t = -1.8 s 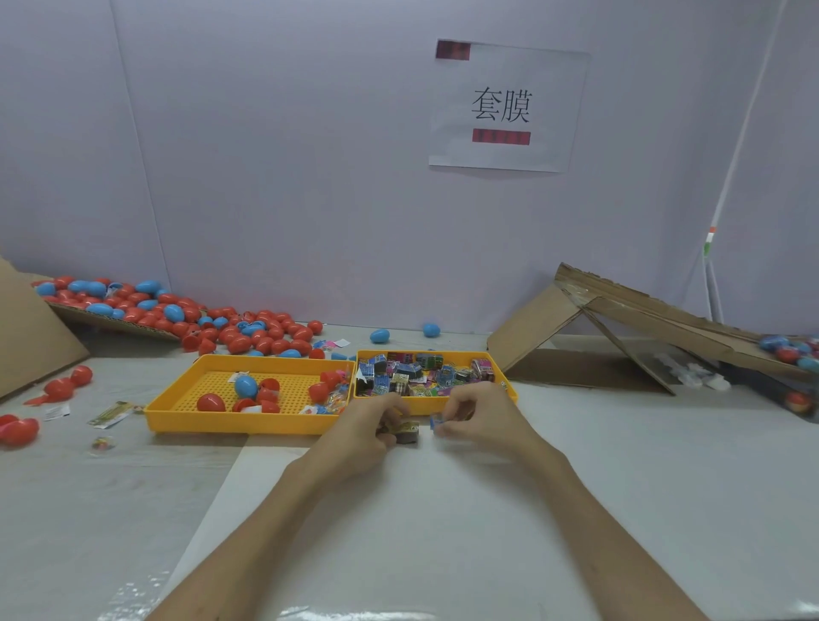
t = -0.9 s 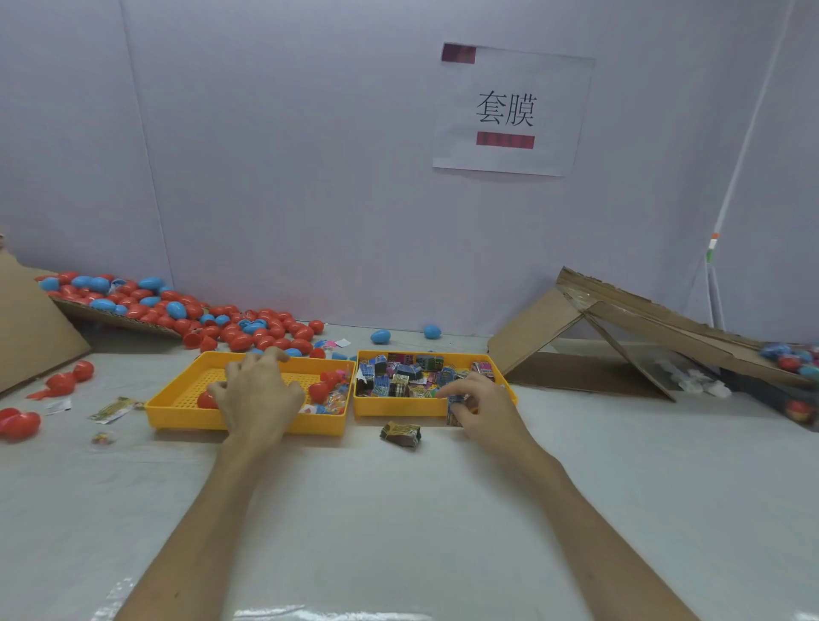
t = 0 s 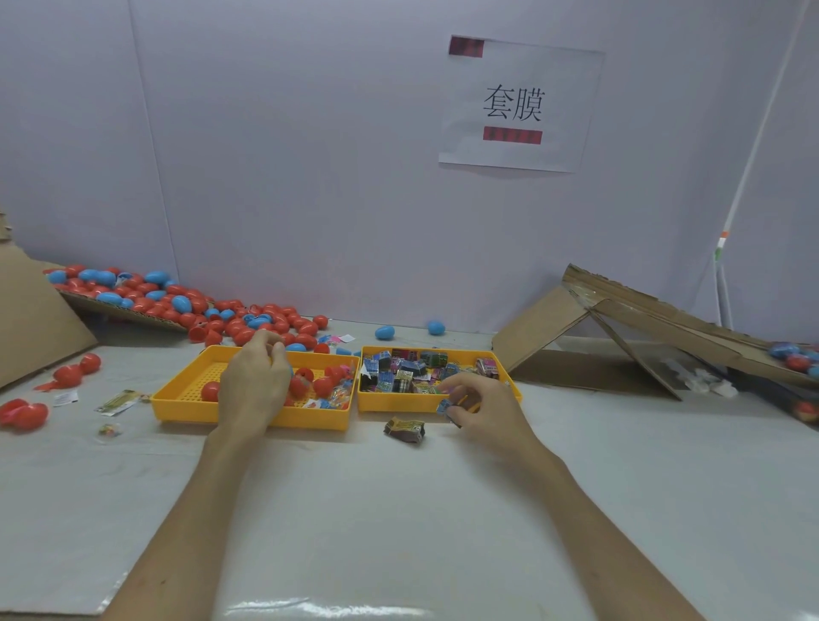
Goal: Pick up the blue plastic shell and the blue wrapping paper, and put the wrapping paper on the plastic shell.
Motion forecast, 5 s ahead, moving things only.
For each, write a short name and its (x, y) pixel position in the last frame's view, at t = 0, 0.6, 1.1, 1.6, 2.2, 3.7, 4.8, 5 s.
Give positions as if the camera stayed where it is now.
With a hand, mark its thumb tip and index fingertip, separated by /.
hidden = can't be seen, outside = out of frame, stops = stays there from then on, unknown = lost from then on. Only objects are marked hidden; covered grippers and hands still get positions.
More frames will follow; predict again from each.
blue plastic egg shell: hidden (260, 349) (281, 350) (399, 396) (401, 403) (410, 394) (409, 403) (408, 402)
blue wrapping sleeve: (445, 407) (448, 410) (443, 407) (448, 387) (435, 399) (432, 391) (424, 393) (422, 392)
left hand: (273, 340)/(276, 340) (284, 362)/(282, 350) (288, 345)/(289, 333) (421, 394)/(421, 398) (429, 400)/(425, 400) (410, 380)/(419, 379) (411, 379)/(420, 395) (408, 376)/(418, 396)
right hand: (447, 411)/(437, 390) (445, 407)/(436, 395) (441, 407)/(437, 387) (450, 390)/(444, 372) (440, 401)/(430, 383) (443, 397)/(435, 368) (430, 401)/(431, 383) (427, 410)/(429, 389)

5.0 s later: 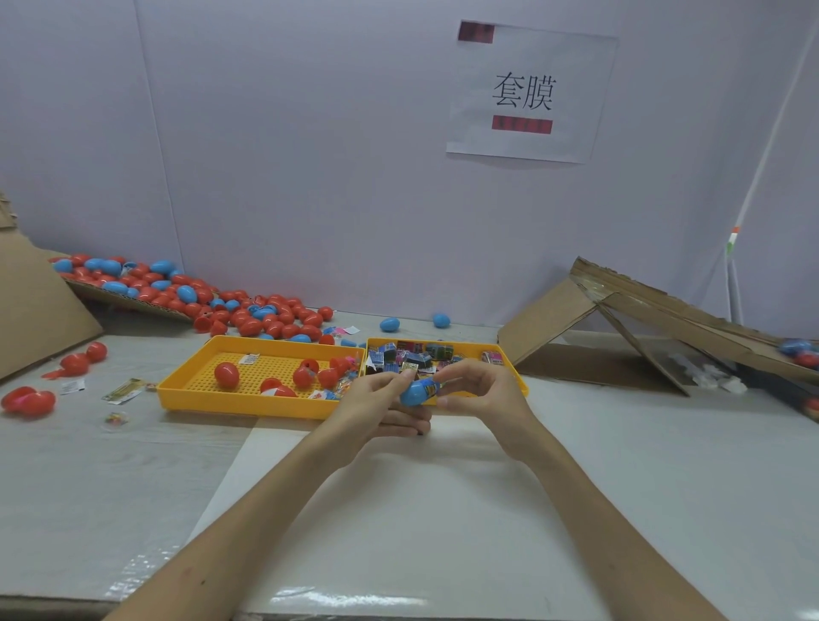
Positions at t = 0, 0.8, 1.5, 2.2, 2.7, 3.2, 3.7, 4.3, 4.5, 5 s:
blue plastic egg shell: (415, 394) (420, 396) (422, 388) (422, 387) (421, 387) (420, 387) (420, 388) (423, 385) (421, 383) (420, 378)
left hand: (414, 368)/(424, 388) (424, 373)/(432, 390) (425, 384)/(437, 371) (424, 383)/(436, 371) (423, 381)/(436, 373) (421, 381)/(432, 375) (422, 382)/(434, 375) (426, 378)/(431, 371) (426, 377)/(430, 370) (421, 372)/(429, 363)
right hand: (433, 402)/(435, 381) (431, 391)/(431, 380) (437, 385)/(435, 378) (436, 385)/(434, 378) (437, 384)/(433, 375) (436, 381)/(433, 372) (431, 387)/(429, 374) (432, 382)/(436, 380) (430, 384)/(434, 379) (438, 382)/(441, 360)

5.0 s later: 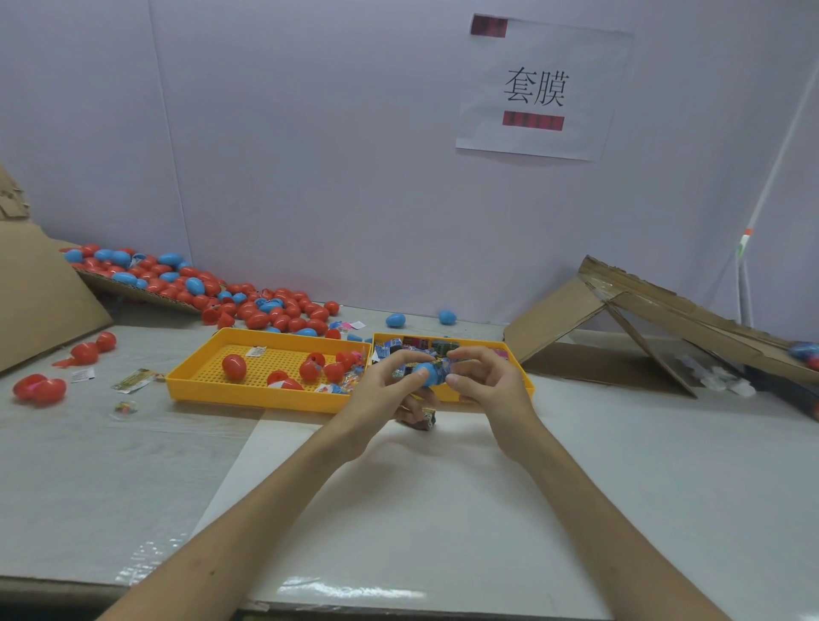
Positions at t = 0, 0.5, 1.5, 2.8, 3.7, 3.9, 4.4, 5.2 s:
blue wrapping sleeve: (440, 370) (442, 370) (439, 376) (435, 379) (442, 373) (445, 375) (440, 370) (422, 356)
right hand: (444, 378)/(448, 356) (445, 374)/(449, 358) (444, 373)/(443, 366) (437, 377)/(440, 375) (435, 382)/(430, 366) (430, 388)/(431, 370) (432, 378)/(446, 349) (431, 379)/(434, 353)

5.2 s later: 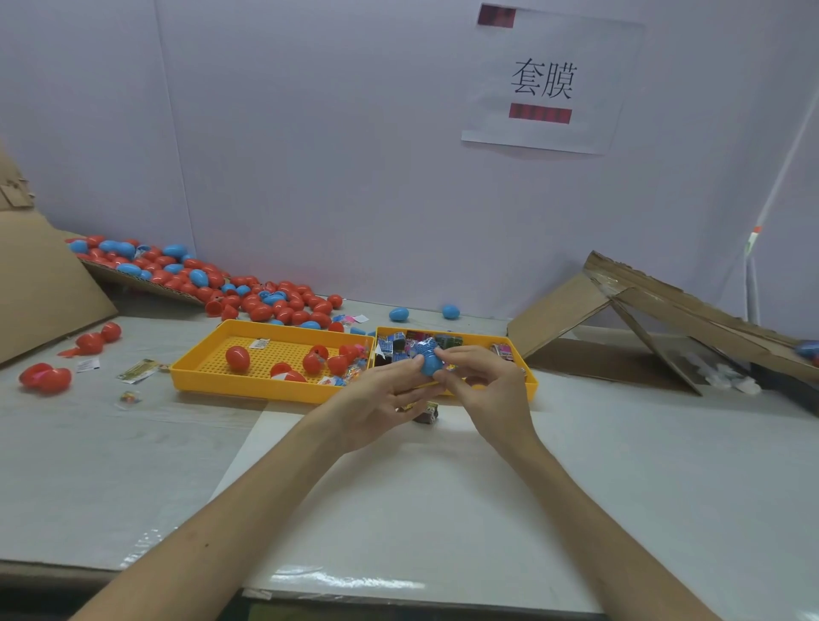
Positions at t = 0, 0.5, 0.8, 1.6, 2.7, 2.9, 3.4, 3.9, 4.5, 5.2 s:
blue wrapping sleeve: (426, 350) (427, 348) (428, 352) (430, 355) (424, 355) (425, 351) (433, 356) stops
left hand: (431, 353)/(445, 355) (431, 353)/(450, 354) (431, 356)/(450, 358) (433, 362)/(449, 365) (437, 357)/(462, 364) (436, 350)/(459, 357) (421, 351)/(428, 350) (421, 353)/(433, 357) (417, 347)/(423, 352) (428, 358)/(428, 349)
right hand: (435, 372)/(437, 347) (435, 369)/(437, 343) (438, 376)/(444, 349) (439, 378)/(438, 349) (439, 375)/(440, 348) (437, 371)/(438, 342) (435, 362)/(437, 344) (439, 371)/(440, 354) (442, 361)/(442, 347) (442, 373)/(442, 370)

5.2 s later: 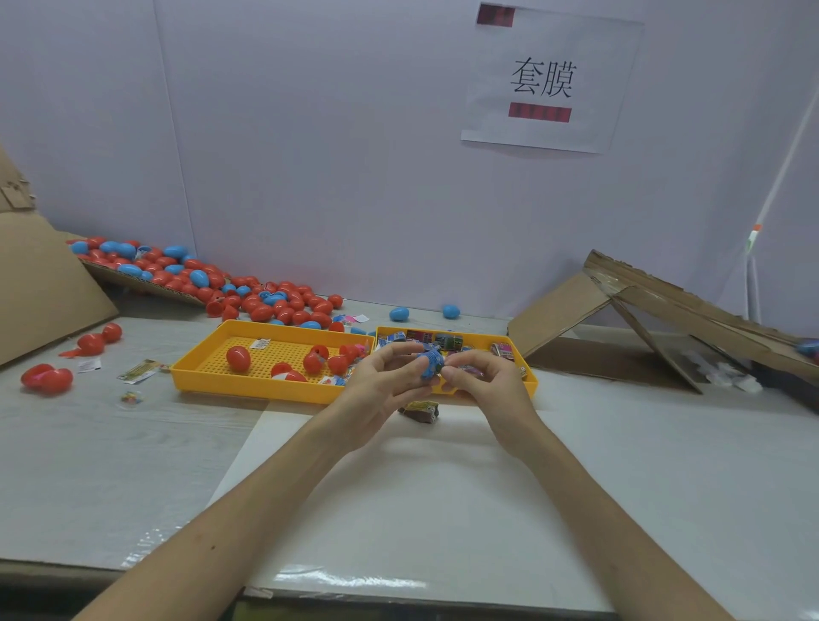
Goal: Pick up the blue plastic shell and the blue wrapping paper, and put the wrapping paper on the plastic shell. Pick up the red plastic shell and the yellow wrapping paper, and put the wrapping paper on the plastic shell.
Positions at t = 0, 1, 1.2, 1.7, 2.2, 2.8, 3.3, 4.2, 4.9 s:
blue plastic egg shell: (431, 364) (427, 362) (429, 364) (430, 368) (492, 335) (577, 239) hidden hidden hidden
blue wrapping sleeve: (433, 360) (435, 362) (437, 363) (434, 370) (493, 338) (578, 238) hidden hidden hidden
red plastic egg shell: (238, 359) (238, 359) (238, 359) (238, 359) (238, 359) (238, 359) (238, 359) (238, 359) (262, 337)
left hand: (428, 357)/(428, 348) (416, 340)/(436, 356) (419, 342)/(436, 357) (425, 344)/(443, 361) (395, 329)/(414, 347) (391, 332)/(411, 351) (384, 343)/(399, 344) (315, 358)/(309, 335) (272, 346)/(268, 320)
right hand: (442, 373)/(442, 370) (442, 366)/(445, 359) (439, 368)/(444, 359) (443, 365)/(440, 348) (498, 338)/(491, 330) (570, 255)/(557, 254) (468, 366)/(452, 363) (435, 405)/(425, 398) (436, 407)/(425, 400)

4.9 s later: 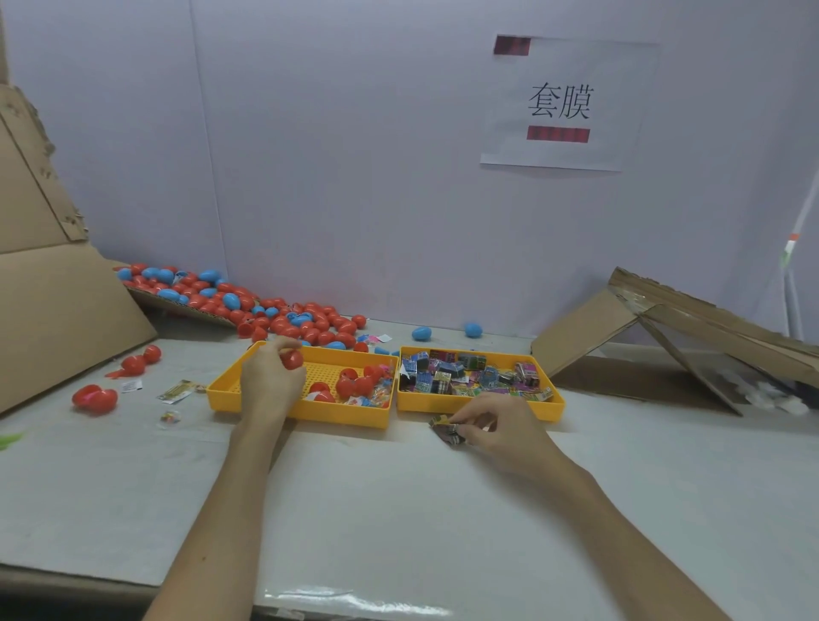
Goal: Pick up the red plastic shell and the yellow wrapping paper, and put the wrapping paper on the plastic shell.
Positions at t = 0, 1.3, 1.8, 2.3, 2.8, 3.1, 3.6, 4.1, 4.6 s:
red plastic egg shell: (292, 359) (425, 364) (438, 381) (446, 406) (451, 403) (434, 406) (421, 398) (423, 398) (426, 411)
yellow wrapping sleeve: (444, 421) (447, 422) (445, 421) (447, 428) (473, 403) (457, 402) (458, 402) (459, 400) (460, 393)
left hand: (300, 367)/(296, 342) (432, 377)/(432, 341) (447, 387)/(449, 362) (455, 409)/(457, 391) (458, 408)/(464, 390) (442, 390)/(448, 404) (456, 395)/(454, 407) (460, 394)/(453, 406) (444, 379)/(455, 393)
right hand: (461, 429)/(450, 421) (462, 427)/(455, 423) (462, 432)/(454, 427) (458, 438)/(449, 434) (478, 391)/(474, 389) (468, 398)/(461, 383) (466, 391)/(467, 388) (459, 402)/(464, 404) (467, 396)/(462, 392)

